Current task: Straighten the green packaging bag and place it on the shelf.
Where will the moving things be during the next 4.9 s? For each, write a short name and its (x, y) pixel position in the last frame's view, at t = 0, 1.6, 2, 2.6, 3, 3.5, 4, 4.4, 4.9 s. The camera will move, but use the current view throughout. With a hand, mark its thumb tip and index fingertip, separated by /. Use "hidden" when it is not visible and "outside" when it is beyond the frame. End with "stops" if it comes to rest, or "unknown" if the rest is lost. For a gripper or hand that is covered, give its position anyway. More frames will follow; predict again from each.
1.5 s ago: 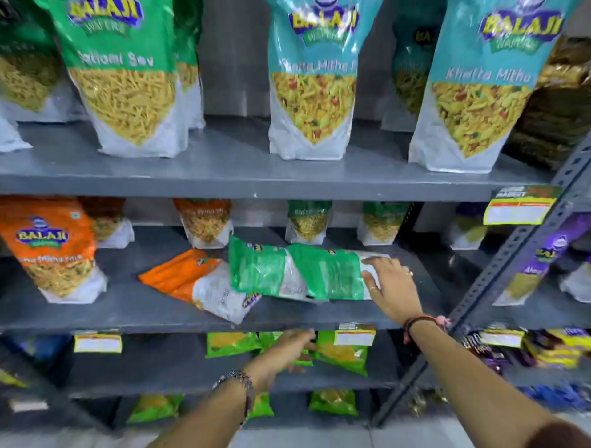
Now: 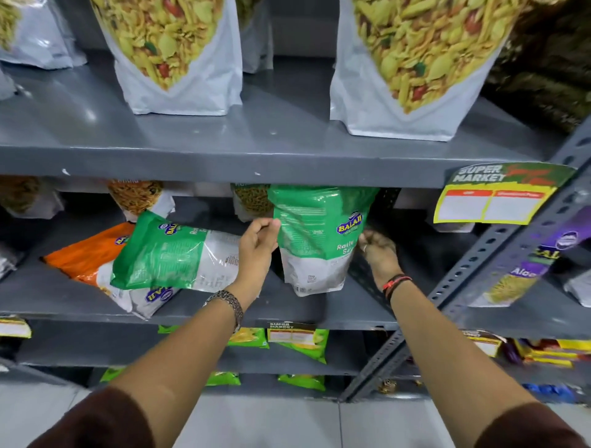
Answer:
green Balaji Ratlami Sev bag: (319, 236) (347, 240) (365, 245) stops
green Balaji Ratlami Sev bag: (180, 259) (180, 259) (180, 259) (198, 258) (214, 248) (235, 239) (233, 244) (235, 244) (233, 234)
left hand: (278, 221)/(280, 226) (305, 240)/(324, 245) (288, 298)/(293, 295) (218, 270)/(217, 277) (212, 259)/(214, 249) (215, 255)/(210, 257) (209, 231)/(236, 244) (202, 272)/(213, 280) (203, 241)/(224, 243)
right hand: (357, 241)/(350, 236) (396, 255)/(375, 254) (350, 298)/(344, 298) (230, 226)/(234, 236) (275, 256)/(260, 253) (276, 247)/(271, 255) (249, 262)/(233, 288) (276, 226)/(259, 239) (279, 236)/(264, 243)

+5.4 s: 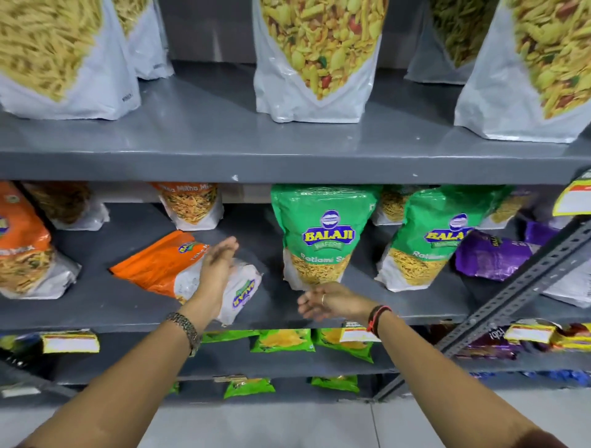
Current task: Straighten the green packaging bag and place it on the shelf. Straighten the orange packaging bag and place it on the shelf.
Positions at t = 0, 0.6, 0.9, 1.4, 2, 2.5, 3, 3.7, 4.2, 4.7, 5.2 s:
orange Balaji Tikha Mitha Mix bag: (185, 272) (180, 274) (178, 273) (148, 237) (181, 241) (178, 244) (171, 242) (178, 232) stops
orange Balaji Tikha Mitha Mix bag: (28, 245) (28, 245) (28, 245) (28, 245) (28, 245) (28, 245) (28, 245) (28, 245) (28, 245) (44, 230) (33, 237)
left hand: (233, 248)/(234, 241) (164, 286)/(165, 295) (160, 279)/(173, 287) (106, 210)/(123, 220) (142, 240)/(164, 252) (148, 269)/(159, 269) (135, 256)/(170, 266) (112, 265)/(130, 275) outside (20, 279)/(22, 259) (51, 300)/(45, 293)
right hand: (307, 296)/(301, 304) (218, 242)/(235, 253) (234, 259)/(227, 267) (222, 248)/(209, 250) (219, 256)/(212, 270) (213, 234)/(203, 254) (206, 216)/(193, 232) (190, 292)/(192, 292) (67, 282)/(87, 272) (28, 271)/(67, 250) (125, 295)/(146, 289)

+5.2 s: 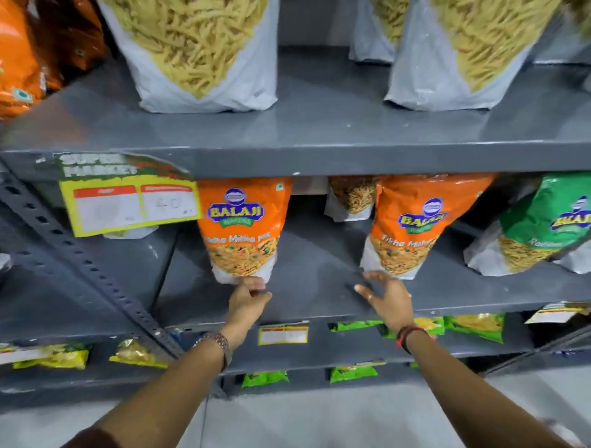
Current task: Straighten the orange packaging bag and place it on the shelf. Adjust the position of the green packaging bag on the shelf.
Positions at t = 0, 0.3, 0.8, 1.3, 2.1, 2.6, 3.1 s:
green Balaji Ratlami Sev bag: (536, 226) (536, 226) (536, 226) (536, 226) (509, 220) stops
orange Balaji Tikha Mitha Mix bag: (416, 224) (416, 224) (402, 222) (386, 219) (378, 223) stops
left hand: (269, 294)/(265, 287) (374, 275)/(351, 253) (394, 262)/(364, 245) (369, 276)/(347, 260) (535, 264)/(469, 245) (517, 256)/(485, 243) (583, 269)/(550, 257)
right hand: (354, 286)/(362, 279) (418, 273)/(433, 266) (405, 265)/(408, 243) (409, 271)/(413, 254) (530, 268)/(535, 236) (532, 260)/(531, 232) outside

